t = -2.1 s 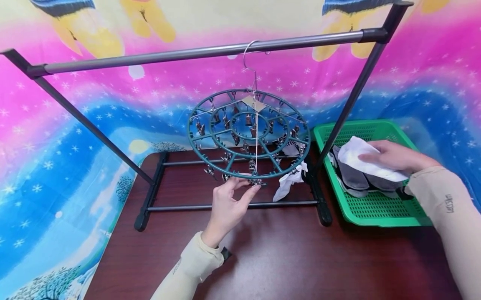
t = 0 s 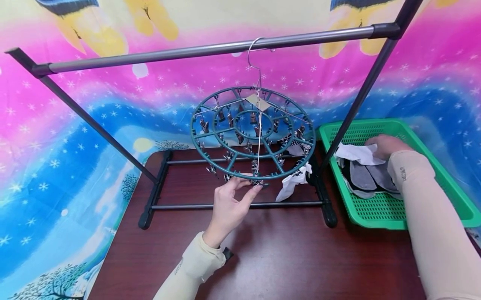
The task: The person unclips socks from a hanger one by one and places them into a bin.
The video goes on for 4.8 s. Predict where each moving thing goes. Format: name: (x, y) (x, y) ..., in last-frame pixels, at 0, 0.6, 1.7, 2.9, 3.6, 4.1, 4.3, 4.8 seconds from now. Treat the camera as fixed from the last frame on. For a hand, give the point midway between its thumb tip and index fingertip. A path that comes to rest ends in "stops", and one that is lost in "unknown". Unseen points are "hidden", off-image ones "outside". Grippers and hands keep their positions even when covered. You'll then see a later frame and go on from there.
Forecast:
white sock: (359, 154) (361, 154) (369, 156) stops
white sock: (293, 182) (293, 182) (293, 182) (288, 195) (303, 214) (314, 215) (315, 215) (318, 214)
right hand: (375, 150) (378, 148) (318, 181) (294, 197) (299, 204) (302, 206) (302, 209) (306, 209)

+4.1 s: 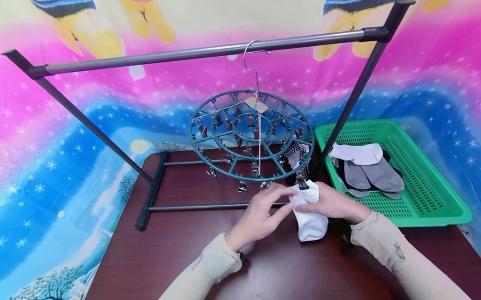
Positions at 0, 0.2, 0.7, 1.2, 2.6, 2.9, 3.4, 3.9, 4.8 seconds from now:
white sock: (310, 212) (310, 212) (313, 211) (321, 206) (333, 205) (350, 195) (379, 170) (376, 167) (357, 163)
left hand: (298, 200) (299, 184) (300, 177) (295, 178) (287, 173) (283, 172) stops
right hand: (298, 205) (298, 208) (303, 208) (317, 206) (328, 207) (346, 194) (375, 169) (368, 163) (372, 173)

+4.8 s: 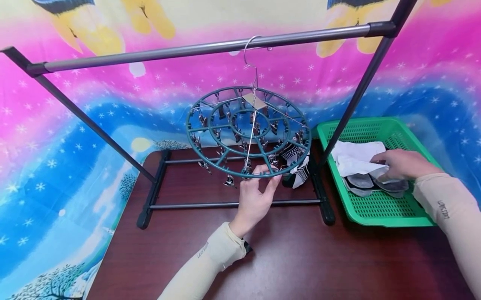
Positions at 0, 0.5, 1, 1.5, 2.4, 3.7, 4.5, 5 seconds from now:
round green clip hanger: (249, 132) (249, 131) (248, 131) (247, 131) (255, 134) (265, 136) (256, 134) (269, 135)
white sock: (361, 162) (362, 162) (356, 162) (354, 160) (388, 169) stops
left hand: (281, 172) (282, 172) (281, 172) (279, 172) (296, 195) (254, 179) (219, 165) (225, 165)
right hand: (376, 172) (390, 168) (360, 176) (354, 178) (339, 169) (339, 189) (306, 162) (335, 137)

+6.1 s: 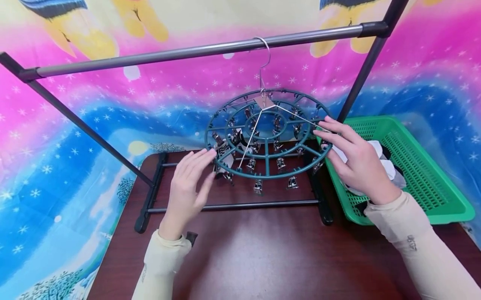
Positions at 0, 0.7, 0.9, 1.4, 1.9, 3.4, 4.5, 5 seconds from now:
round green clip hanger: (269, 133) (266, 137) (265, 136) (263, 130) (259, 132) (265, 128) (263, 132) (263, 132)
black and white checkered sock: (224, 158) (224, 158) (224, 158) (224, 158) (224, 158) (224, 158) (306, 191) (317, 196)
left hand: (217, 164) (229, 172) (236, 176) (214, 154) (226, 166) (230, 167) (258, 180) (257, 181)
right hand: (325, 140) (322, 150) (314, 160) (318, 149) (317, 130) (317, 148) (312, 191) (321, 189)

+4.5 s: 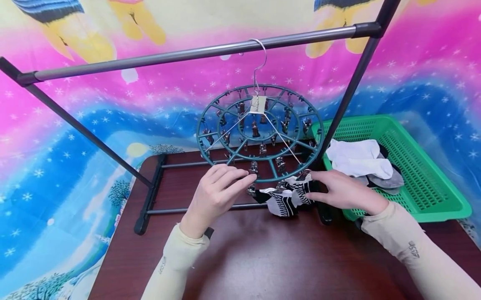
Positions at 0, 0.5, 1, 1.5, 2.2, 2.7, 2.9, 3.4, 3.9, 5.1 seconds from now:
black and white checkered sock: (302, 190) (313, 196) (338, 200) (343, 205) (341, 207) (341, 208) (343, 211) (369, 181) (359, 155) (350, 164)
left hand: (255, 180) (255, 181) (274, 196) (298, 185) (304, 181) (305, 180) (302, 179) (300, 183) stops
right hand: (310, 191) (318, 188) (331, 181) (335, 195) (330, 197) (330, 199) (333, 203) (365, 168) (359, 138) (356, 154)

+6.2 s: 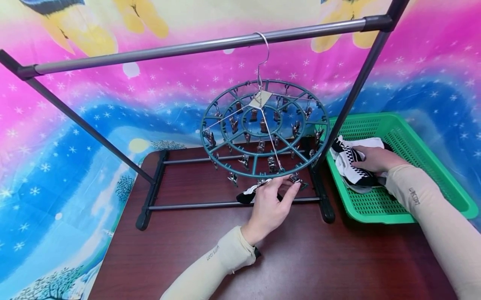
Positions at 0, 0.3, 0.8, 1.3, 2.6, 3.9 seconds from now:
black and white checkered sock: (248, 194) (248, 194) (248, 194) (248, 194) (288, 206) (327, 205)
left hand: (301, 182) (300, 183) (238, 171) (233, 166) (259, 173) (290, 186)
right hand: (356, 156) (358, 157) (357, 153) (341, 165) (294, 207) (322, 201)

